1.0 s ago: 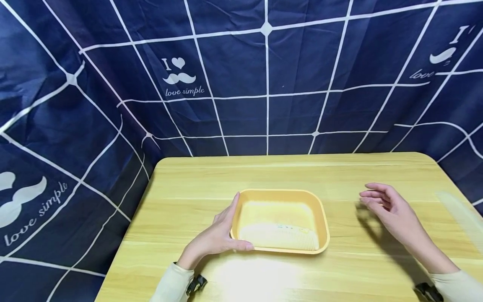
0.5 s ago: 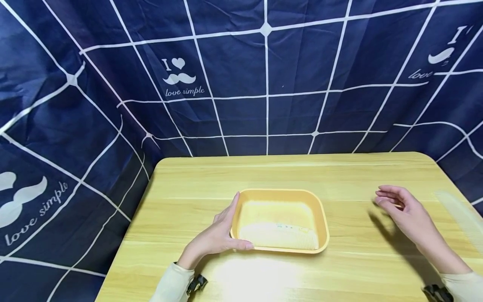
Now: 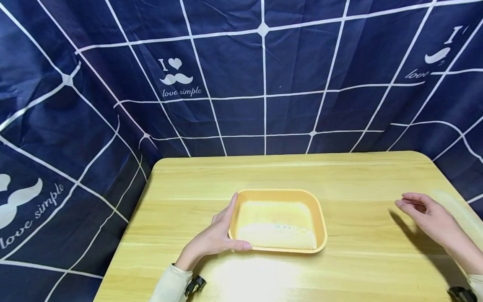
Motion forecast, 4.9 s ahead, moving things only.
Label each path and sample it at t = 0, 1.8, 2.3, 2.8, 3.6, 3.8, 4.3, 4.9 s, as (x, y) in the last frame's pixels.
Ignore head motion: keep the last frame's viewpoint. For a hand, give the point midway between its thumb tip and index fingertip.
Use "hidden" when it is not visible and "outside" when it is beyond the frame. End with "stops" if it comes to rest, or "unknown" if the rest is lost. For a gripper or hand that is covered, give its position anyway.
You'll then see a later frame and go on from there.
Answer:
pale translucent plastic comb: (461, 216) hidden (454, 224) (438, 225) (392, 212) (383, 210) (359, 197) (351, 195)

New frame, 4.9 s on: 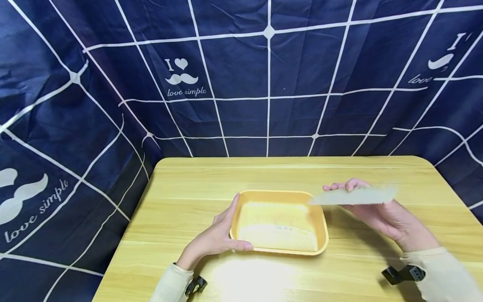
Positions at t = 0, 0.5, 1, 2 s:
pale translucent plastic comb: (355, 196) (328, 212) (312, 213) hidden
right hand: (362, 192) (339, 206) (326, 209) unknown

